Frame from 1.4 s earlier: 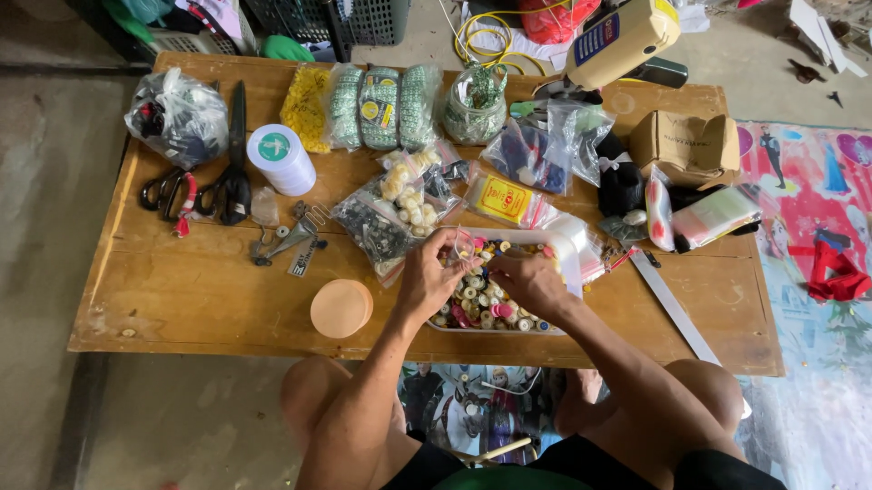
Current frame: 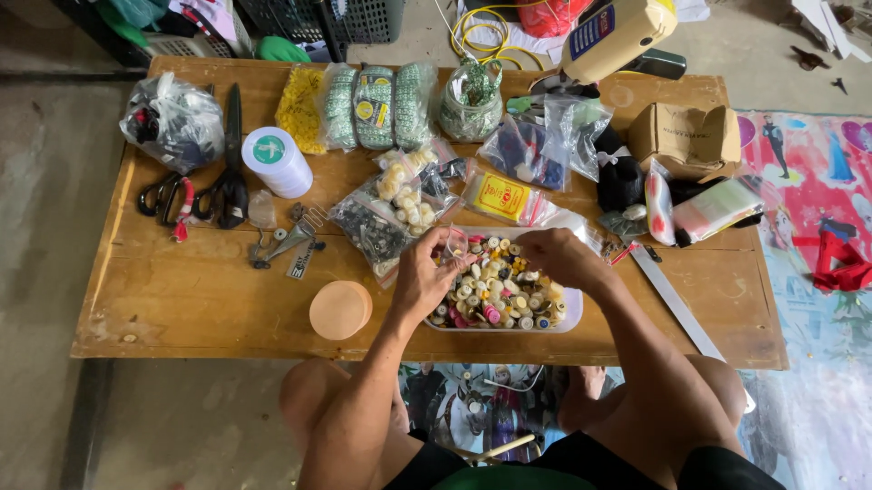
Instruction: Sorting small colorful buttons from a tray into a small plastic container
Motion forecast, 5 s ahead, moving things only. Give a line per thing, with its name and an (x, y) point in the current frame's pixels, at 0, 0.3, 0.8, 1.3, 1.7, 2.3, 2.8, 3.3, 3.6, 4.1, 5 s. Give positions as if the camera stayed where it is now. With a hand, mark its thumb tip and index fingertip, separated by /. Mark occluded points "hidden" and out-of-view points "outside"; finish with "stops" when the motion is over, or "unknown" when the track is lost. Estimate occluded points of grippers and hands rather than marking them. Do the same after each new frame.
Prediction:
right hand: (525, 253)/(516, 250) (524, 253)/(522, 247) (521, 272)/(523, 260) (512, 293)/(513, 285) (485, 268)/(475, 258) (530, 278)/(535, 280) (496, 274)/(498, 268) (533, 234)/(523, 227) (537, 247)/(531, 244) (504, 271)/(499, 271) (542, 257)/(538, 256)

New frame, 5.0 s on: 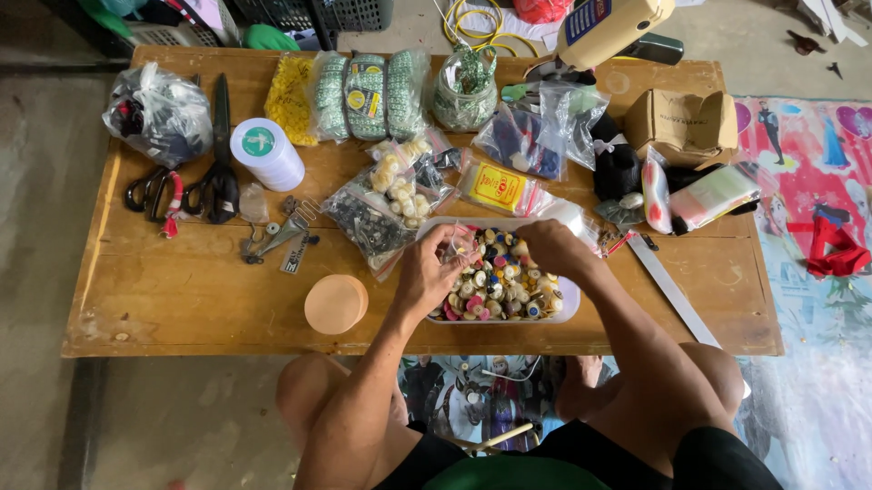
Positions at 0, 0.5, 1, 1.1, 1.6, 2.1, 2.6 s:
small clear plastic container: (456, 246) (456, 246) (457, 248) (458, 247) (470, 250) (487, 263) (476, 249)
left hand: (479, 254)/(466, 240) (479, 256)/(464, 243) (482, 256)/(468, 243) (483, 257)/(468, 244) (489, 262)/(482, 247) (507, 280)/(504, 256) (499, 262)/(486, 242)
right hand: (537, 248)/(534, 247) (532, 261)/(532, 257) (533, 267)/(534, 275) (529, 265)/(530, 274) (516, 254)/(514, 247) (521, 252)/(513, 248) (533, 288)/(527, 297)

